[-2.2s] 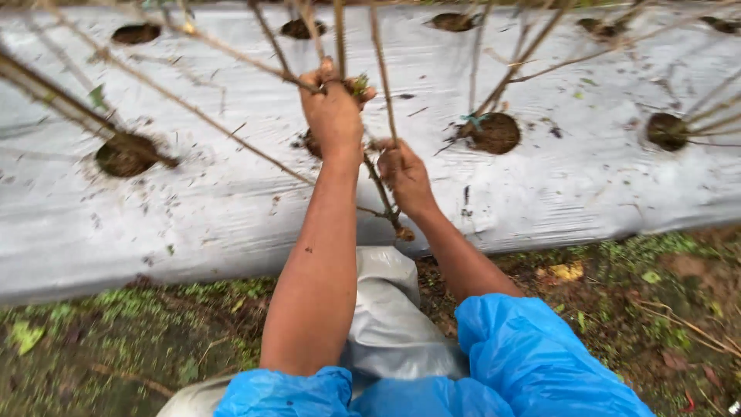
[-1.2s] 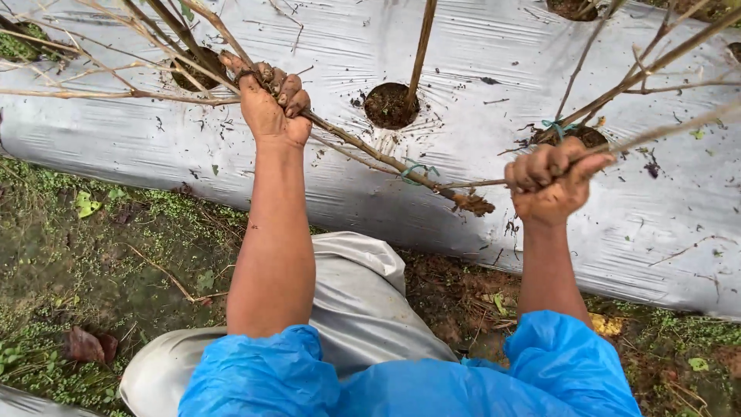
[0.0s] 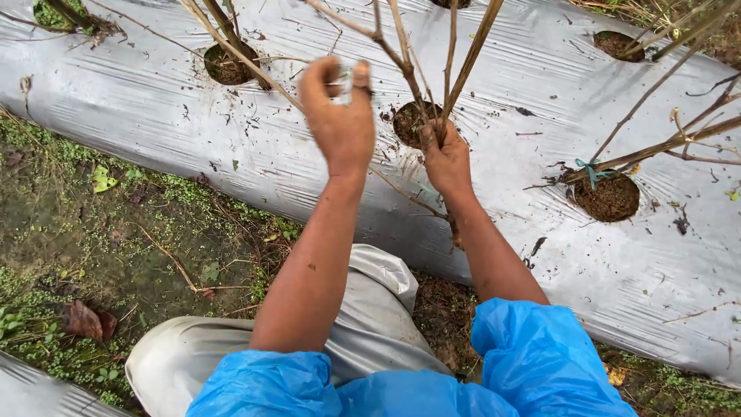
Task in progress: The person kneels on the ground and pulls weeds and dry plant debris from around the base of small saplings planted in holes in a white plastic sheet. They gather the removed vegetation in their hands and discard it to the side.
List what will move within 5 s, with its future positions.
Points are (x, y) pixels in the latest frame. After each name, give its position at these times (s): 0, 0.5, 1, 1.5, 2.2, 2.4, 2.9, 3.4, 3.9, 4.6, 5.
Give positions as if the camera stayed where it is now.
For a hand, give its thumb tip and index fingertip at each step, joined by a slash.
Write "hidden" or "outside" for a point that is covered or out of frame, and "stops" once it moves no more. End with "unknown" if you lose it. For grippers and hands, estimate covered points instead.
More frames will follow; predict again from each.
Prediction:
bundle of dry branches: (411, 81) (420, 83) (371, 110) (366, 108) (365, 99) (365, 96) (361, 92) (425, 126) (475, 176) (471, 240) outside
left hand: (365, 69)/(337, 64) (316, 108)/(297, 136) (330, 69)/(326, 66) (320, 79)/(333, 99) (281, 104)/(298, 113) (333, 90)/(315, 103) (373, 86)/(354, 105) (452, 146)/(417, 156) (477, 257)/(445, 225) (428, 284)/(445, 252) (474, 304)/(483, 275)
right hand: (423, 128)/(419, 138) (431, 124)/(422, 136) (408, 187)/(403, 187) (393, 96)/(388, 94) (406, 72)/(408, 88) (383, 97)/(386, 115) (363, 153)/(372, 140) (430, 182)/(420, 172) (449, 270)/(451, 265) (531, 371)/(539, 366) outside

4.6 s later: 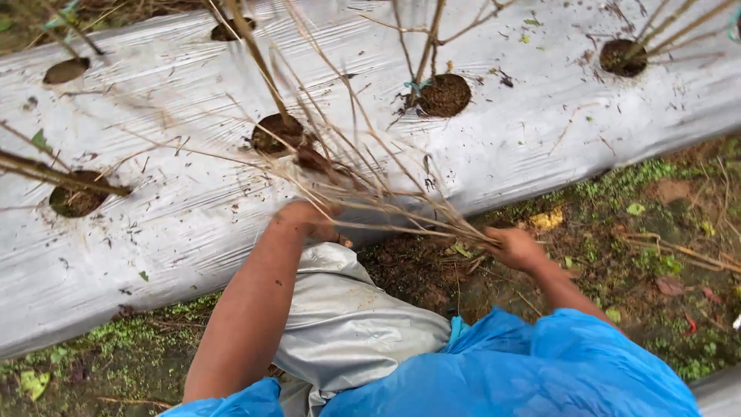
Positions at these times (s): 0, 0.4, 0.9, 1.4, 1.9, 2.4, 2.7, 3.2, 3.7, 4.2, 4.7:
bundle of dry branches: (376, 191) (536, 276) (656, 264) outside (721, 207) (723, 279) (734, 266) (715, 265) (705, 290) (708, 286) (700, 298)
left hand: (345, 240)/(348, 209) (389, 229)/(388, 206) (417, 211)/(413, 185) (425, 197)/(417, 173) (433, 192)/(425, 168) (433, 193)/(428, 170) (425, 191)/(417, 166) (423, 190)/(413, 166) (420, 189)/(410, 165) (419, 185)/(411, 158) (318, 190)/(306, 161)
right hand: (483, 252)/(487, 244) (662, 343)/(654, 326) unknown

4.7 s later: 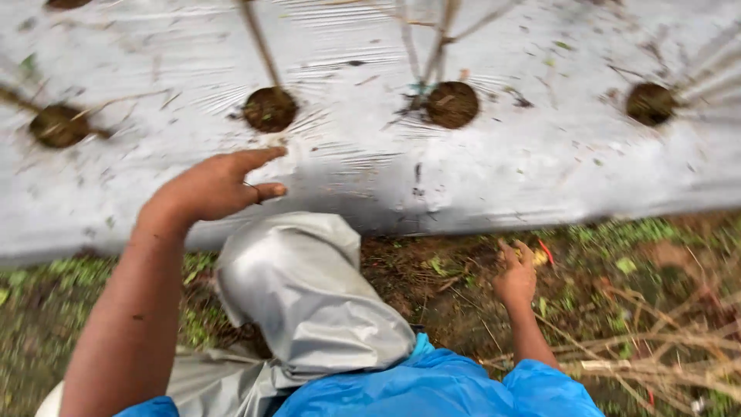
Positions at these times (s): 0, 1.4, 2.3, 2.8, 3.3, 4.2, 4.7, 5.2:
left hand: (282, 192)/(281, 156) (38, 405)/(32, 377) outside outside outside outside outside outside
right hand: (503, 273)/(499, 248) (252, 110)/(248, 110) (89, 221)/(71, 235) outside outside outside outside outside

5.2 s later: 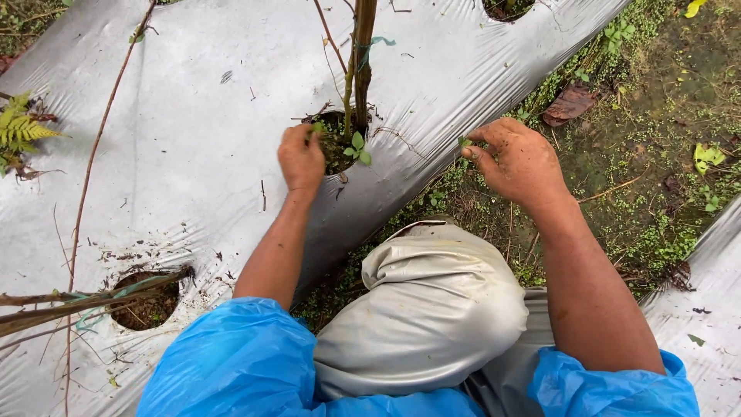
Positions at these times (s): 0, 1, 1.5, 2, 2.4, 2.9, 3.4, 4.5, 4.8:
clump of small green weeds: (326, 137) (272, 131) (320, 163) (290, 117) (322, 147) (282, 121) (308, 132) (333, 146) (329, 131)
left hand: (323, 134)/(323, 133) (284, 135)/(284, 132) (321, 173)/(323, 162) (285, 129)/(291, 120) (325, 165)/(324, 153) (287, 130)/(282, 107) (301, 143)/(312, 132) (334, 153)/(330, 142) (329, 144)/(329, 123)
right hand: (467, 144)/(471, 135) (463, 155)/(463, 144) (454, 157)/(455, 146) (459, 156)/(461, 145) (458, 157)/(458, 146) (459, 156)/(460, 146) (455, 157)/(456, 146) (461, 158)/(461, 147) (461, 159)/(462, 147)

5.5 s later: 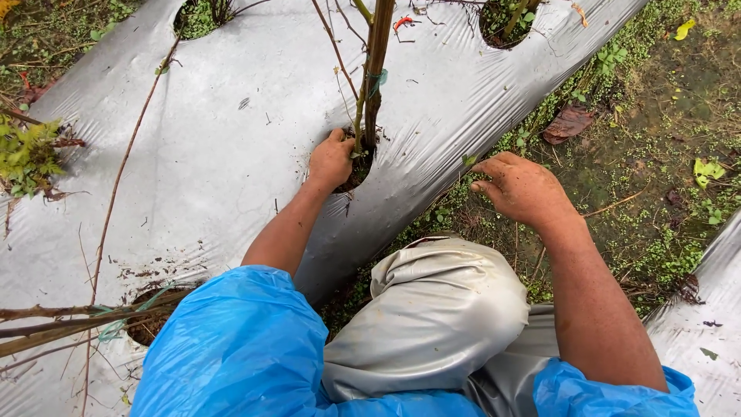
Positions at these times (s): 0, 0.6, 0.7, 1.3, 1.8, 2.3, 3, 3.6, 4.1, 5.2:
clump of small green weeds: (350, 153) hidden hidden hidden (299, 148) (316, 150) (354, 168) (334, 170) (322, 159) (340, 161)
left hand: (347, 158)/(353, 152) (352, 139)/(362, 135) (344, 142)/(352, 142) (339, 156)/(349, 148) (297, 156)/(303, 147) (314, 156)/(314, 157) (366, 175)/(351, 172) (323, 175)/(336, 169) (313, 168)/(321, 162) (326, 163)/(331, 162)

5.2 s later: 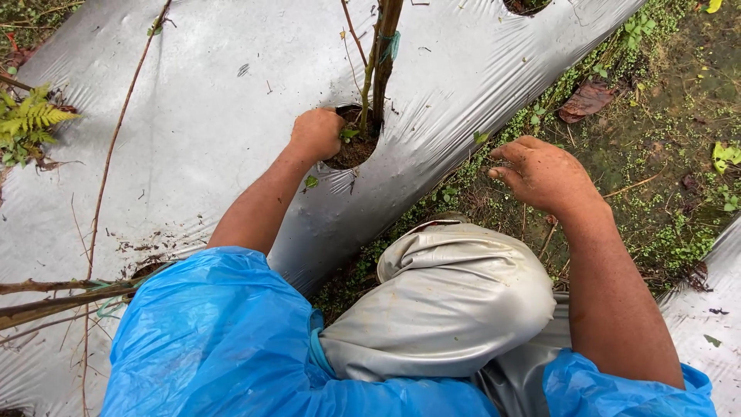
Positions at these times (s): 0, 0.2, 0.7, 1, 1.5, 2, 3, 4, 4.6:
clump of small green weeds: (346, 134) (330, 108) (474, 151) (565, 217) (549, 253) stops
left hand: (331, 135)/(336, 135) (333, 120)/(334, 117) (493, 163)/(489, 154) (467, 174)/(477, 166) (323, 145)/(327, 135) (343, 128)/(346, 127) (329, 160)/(325, 163) (337, 154)/(334, 151) (372, 146)/(377, 132)
right hand: (494, 168)/(493, 155) (498, 168)/(496, 154) (474, 178)/(477, 122) (551, 210)/(536, 193) (512, 179)/(512, 156) (506, 182)/(504, 159) (502, 181)/(501, 159) (506, 182)/(506, 162) (509, 185)/(508, 165)

